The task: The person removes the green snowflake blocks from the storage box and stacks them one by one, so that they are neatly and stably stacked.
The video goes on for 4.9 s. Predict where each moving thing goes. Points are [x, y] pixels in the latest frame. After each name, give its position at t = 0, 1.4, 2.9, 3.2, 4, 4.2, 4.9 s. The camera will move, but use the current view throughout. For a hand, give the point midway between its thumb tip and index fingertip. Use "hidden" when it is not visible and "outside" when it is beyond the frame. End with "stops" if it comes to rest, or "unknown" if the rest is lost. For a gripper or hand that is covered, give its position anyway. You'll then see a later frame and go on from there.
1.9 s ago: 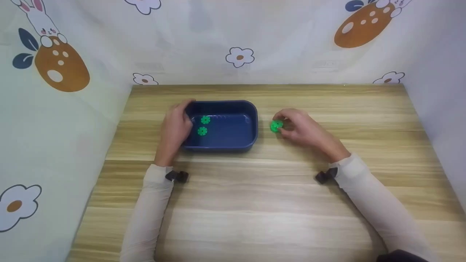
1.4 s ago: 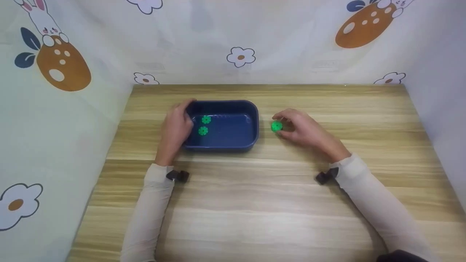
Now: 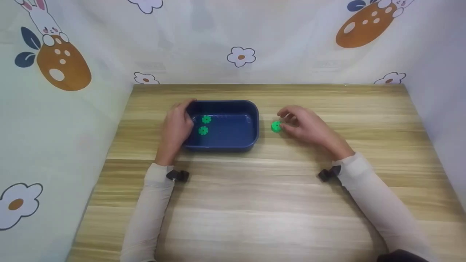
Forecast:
green snowflake block: [203, 130] [203, 130] [203, 132] [209, 137] [215, 137] [219, 136] [227, 134]
right hand: [276, 123] [231, 124] [199, 138] [203, 141] [209, 141] [213, 139] [222, 137]

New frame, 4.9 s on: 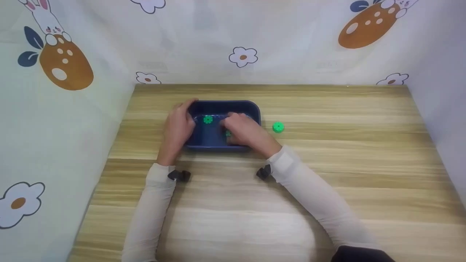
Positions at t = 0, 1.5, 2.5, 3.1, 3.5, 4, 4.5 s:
green snowflake block: [229, 134] [228, 128] [245, 114] [267, 117] [276, 120] [279, 125] [278, 125]
right hand: [223, 137] [220, 133] [239, 118] [262, 121] [271, 124] [275, 128] [274, 128]

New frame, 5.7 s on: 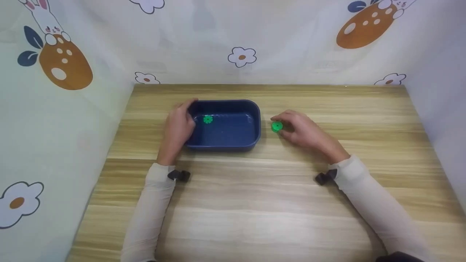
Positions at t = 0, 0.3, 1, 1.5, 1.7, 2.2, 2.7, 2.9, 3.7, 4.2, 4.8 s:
green snowflake block: [208, 119] [208, 119] [208, 119] [208, 119] [208, 119] [208, 119] [209, 123] [212, 127] [223, 132] [229, 124] [247, 119]
right hand: [272, 128] [272, 127] [248, 116] [226, 122] [218, 123] [207, 129] [205, 129] [207, 128] [220, 135] [224, 128] [241, 124]

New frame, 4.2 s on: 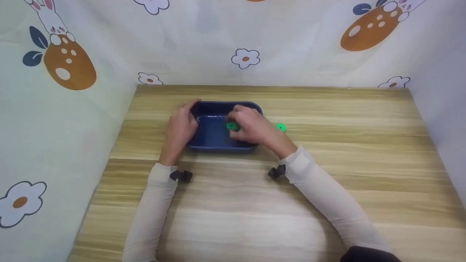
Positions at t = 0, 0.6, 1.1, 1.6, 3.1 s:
green snowflake block: [232, 126] [250, 121] [266, 126] [285, 122] [280, 127]
right hand: [227, 129] [244, 126] [261, 130] [279, 127] [277, 129]

